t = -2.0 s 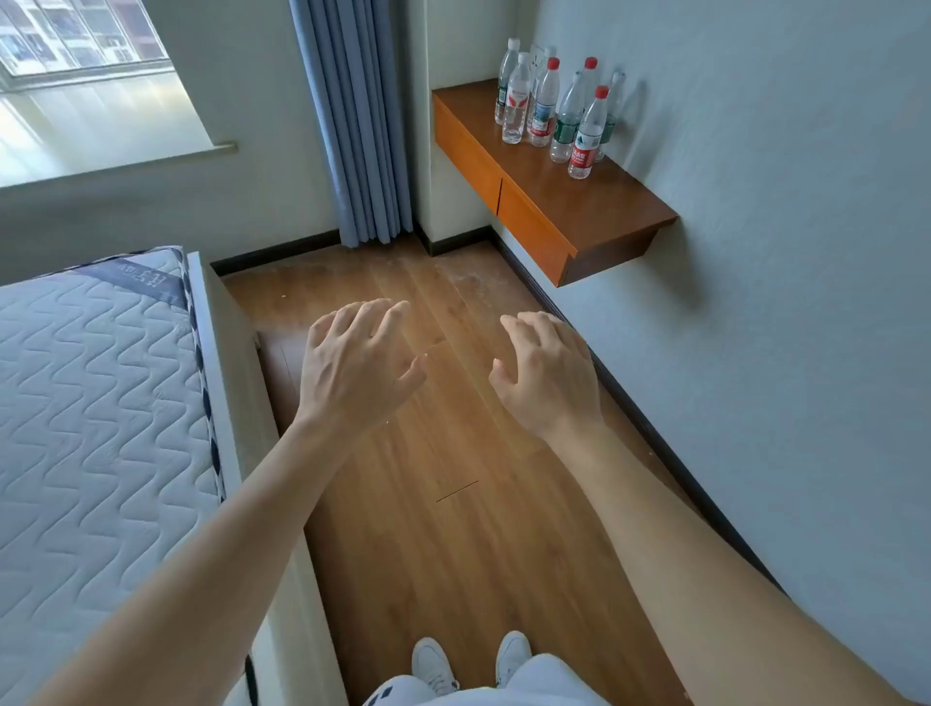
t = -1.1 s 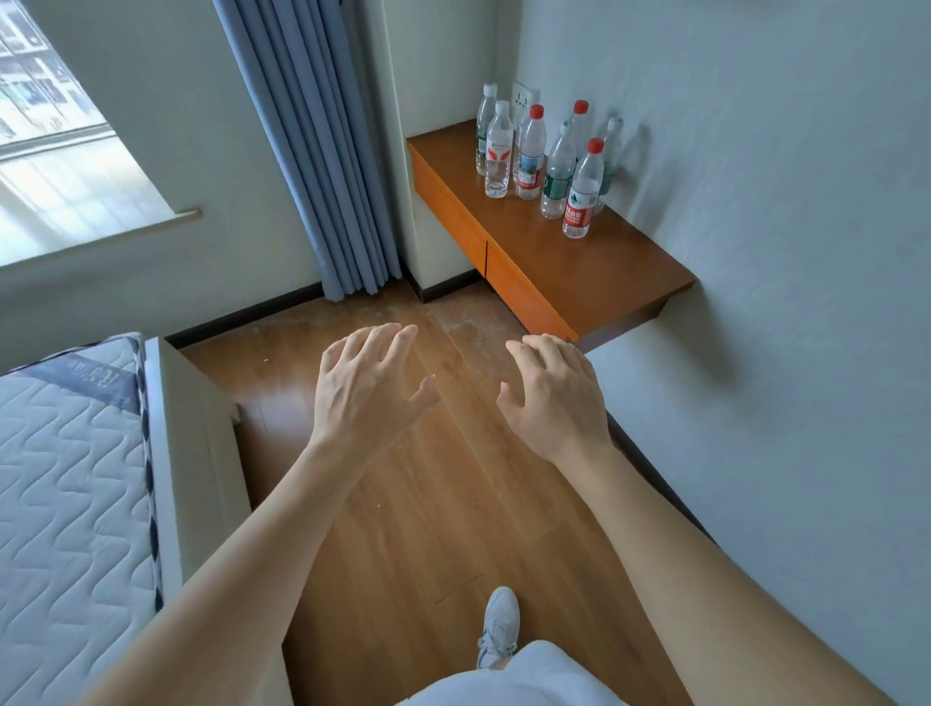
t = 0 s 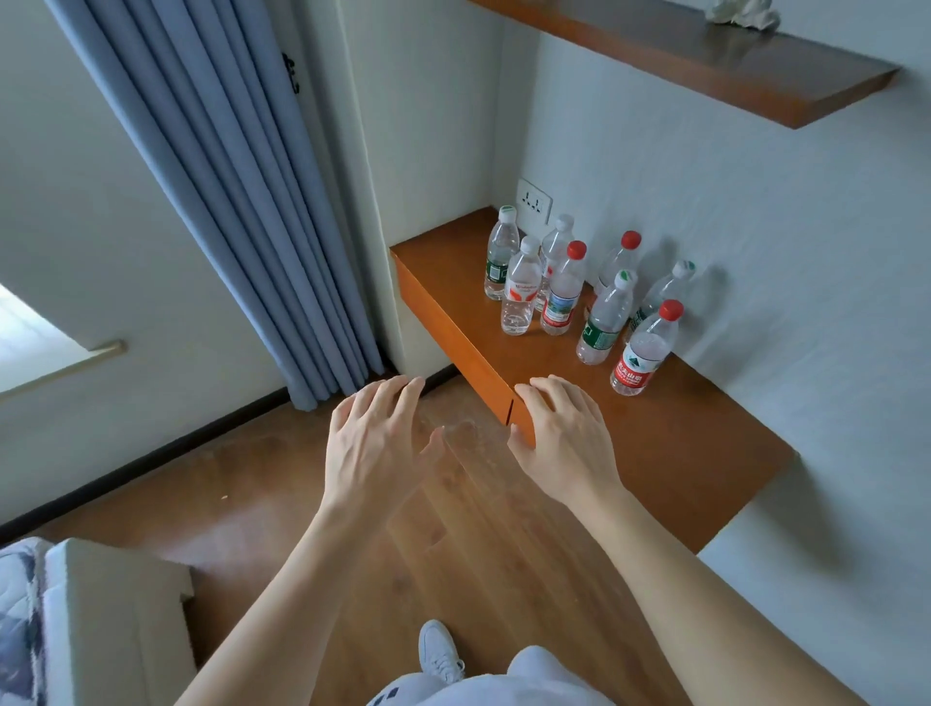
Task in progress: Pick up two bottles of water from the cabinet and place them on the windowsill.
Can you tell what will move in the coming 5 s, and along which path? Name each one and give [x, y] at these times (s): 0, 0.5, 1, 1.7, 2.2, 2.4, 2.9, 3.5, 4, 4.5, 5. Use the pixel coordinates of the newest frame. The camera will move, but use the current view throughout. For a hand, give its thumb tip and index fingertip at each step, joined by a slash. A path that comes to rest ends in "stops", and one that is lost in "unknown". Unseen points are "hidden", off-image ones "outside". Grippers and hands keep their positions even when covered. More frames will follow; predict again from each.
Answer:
green-label water bottle: [605, 320] [605, 320] [605, 320] [608, 318] [613, 312] [623, 303] [626, 251] [473, 227] [255, 317] [19, 390] outside
red-capped, red-label water bottle: [646, 349] [646, 349] [646, 349] [649, 347] [660, 345] [688, 334] [707, 290] [559, 216] [344, 264] [131, 312] outside
left hand: [436, 429]/[413, 385] [513, 350]/[502, 314] [577, 335]/[574, 306] [612, 339]/[603, 299] [626, 330]/[615, 294] [641, 319]/[628, 279] [653, 267]/[639, 227] [505, 229]/[475, 201] [292, 298]/[241, 299] [63, 358]/outside outside
right hand: [510, 429]/[522, 394] [590, 394]/[612, 365] [655, 386]/[684, 368] [615, 357]/[661, 345] [628, 343]/[673, 340] [649, 330]/[700, 324] [664, 287]/[716, 272] [530, 222]/[561, 190] [322, 297]/[329, 252] [108, 348]/[103, 305] outside

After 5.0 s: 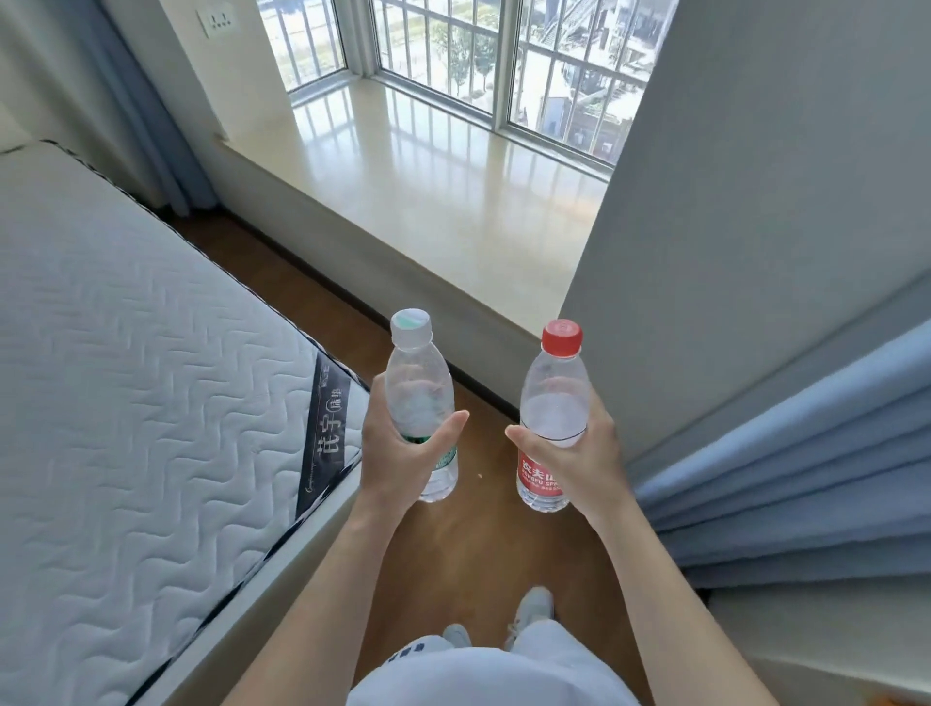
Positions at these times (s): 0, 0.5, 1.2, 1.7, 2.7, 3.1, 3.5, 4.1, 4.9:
green-label water bottle: [422, 406] [443, 228] [358, 151] [229, 83] outside outside outside [292, 32] [336, 88]
red-capped, red-label water bottle: [553, 416] [528, 229] [426, 146] [300, 75] [221, 6] outside outside [331, 61] [360, 102]
left hand: [466, 414]/[421, 374] [469, 246]/[434, 210] [383, 162]/[338, 144] [258, 95]/[216, 76] [195, 10]/outside outside outside [297, 44]/[301, 34] [339, 95]/[341, 88]
right hand: [510, 433]/[541, 390] [499, 240]/[514, 221] [408, 162]/[413, 151] [287, 93]/[294, 82] [210, 20]/[219, 8] [234, 4]/[252, 1] [261, 1]/[283, 3] [316, 67]/[331, 60] [345, 99]/[365, 103]

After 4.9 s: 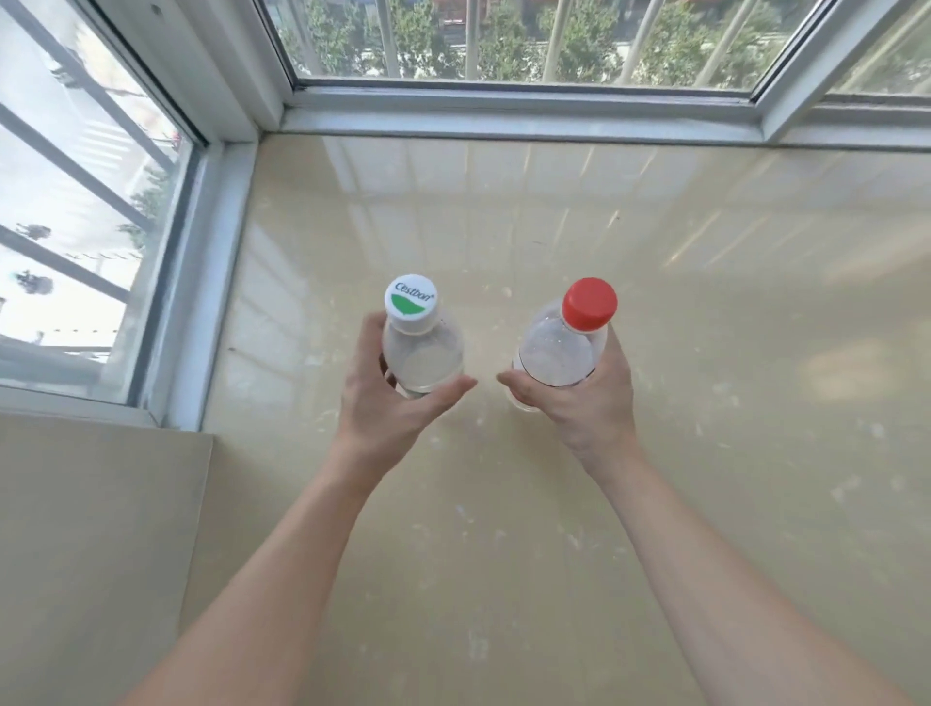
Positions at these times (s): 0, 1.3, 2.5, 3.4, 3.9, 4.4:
red-capped, red-label water bottle: [559, 346] [545, 364] [545, 364] [545, 364] hidden hidden
left hand: [473, 381]/[422, 322] [413, 435]/[354, 362] unknown
right hand: [499, 373]/[550, 323] [553, 454]/[573, 377] unknown

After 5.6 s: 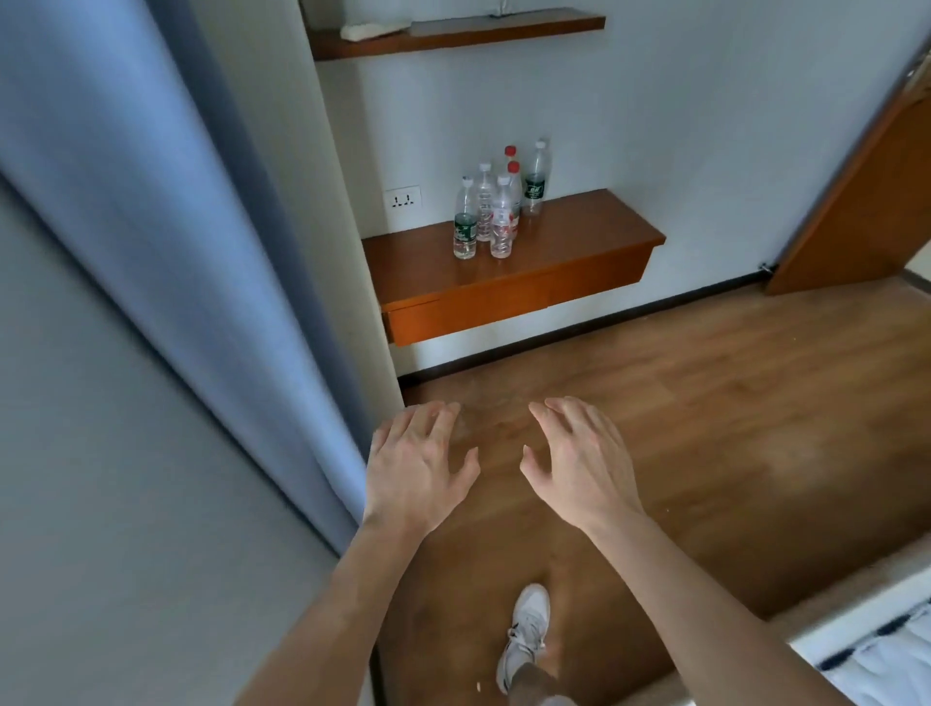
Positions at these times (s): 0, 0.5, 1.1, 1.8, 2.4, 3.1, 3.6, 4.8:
green-label water bottle: [465, 220] [465, 220] [465, 220] [465, 220] [464, 220] [458, 186] [430, 164] [445, 297]
white-capped water bottle with red and white label: [502, 220] [502, 220] [502, 220] [502, 220] [500, 220] [500, 184] [475, 153] [408, 274]
left hand: [471, 451]/[451, 414] [533, 290]/[514, 268] [502, 236]/[487, 223] [462, 227]/[447, 211] [481, 221]/[465, 206] [477, 175]/[453, 173] [446, 152]/[419, 143] [441, 264]/[428, 289]
right hand: [530, 453]/[541, 415] [569, 309]/[578, 286] [544, 235]/[549, 224] [510, 231]/[519, 212] [486, 225]/[502, 210] [482, 180]/[500, 170] [456, 146]/[478, 132] [431, 293]/[392, 268]

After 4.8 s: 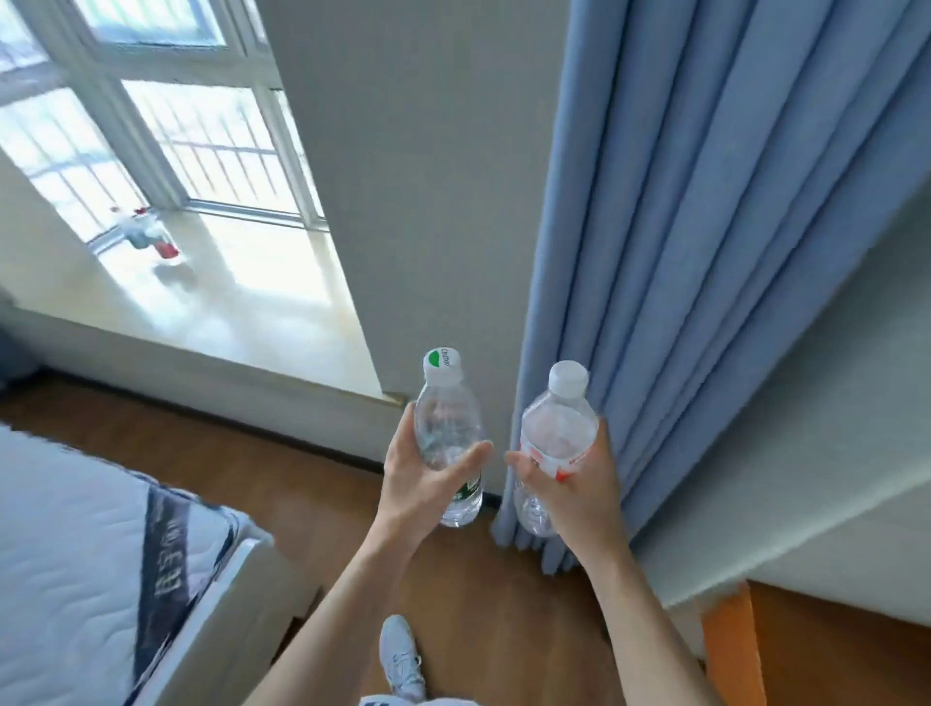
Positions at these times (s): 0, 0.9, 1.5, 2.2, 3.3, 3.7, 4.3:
green-label water bottle: [449, 438] [102, 341] [58, 286] outside outside outside [14, 179]
white-capped water bottle with red and white label: [553, 448] [217, 331] [148, 277] [34, 269] outside outside [58, 184]
left hand: [493, 449]/[459, 413] [143, 335]/[105, 324] [89, 281]/[53, 278] outside outside outside [28, 189]/[26, 181]
right hand: [505, 462]/[553, 419] [179, 350]/[212, 311] [120, 290]/[140, 265] [9, 279]/[17, 256] outside outside [39, 188]/[63, 181]

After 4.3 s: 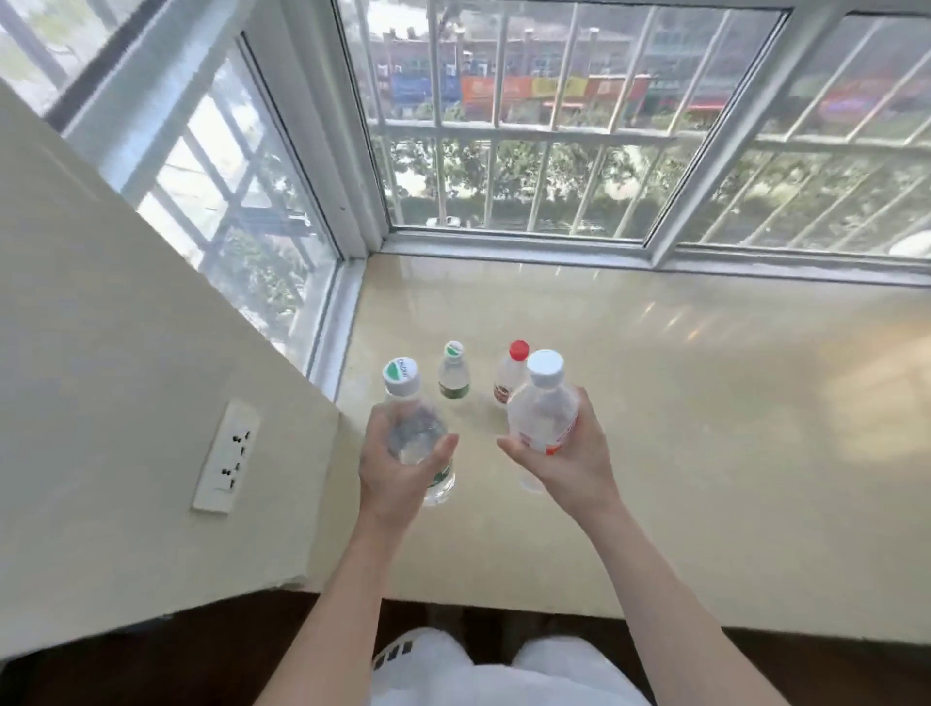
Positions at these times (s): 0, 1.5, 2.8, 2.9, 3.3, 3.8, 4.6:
green-label water bottle: [417, 432] [455, 446] [456, 446] [456, 446] [456, 446] [456, 446] hidden
white-capped water bottle with red and white label: [541, 418] [529, 443] [515, 448] [515, 448] [515, 448] [515, 448] hidden
left hand: [453, 445]/[426, 416] [466, 473]/[451, 443] [432, 475]/[420, 423] [431, 467]/[418, 414] [457, 373]/[439, 313] [605, 318]/[598, 238] outside
right hand: [501, 446]/[538, 399] [498, 474]/[521, 448] [553, 482]/[555, 437] [561, 467]/[562, 431] [563, 362]/[570, 310] [704, 335]/[735, 271] outside

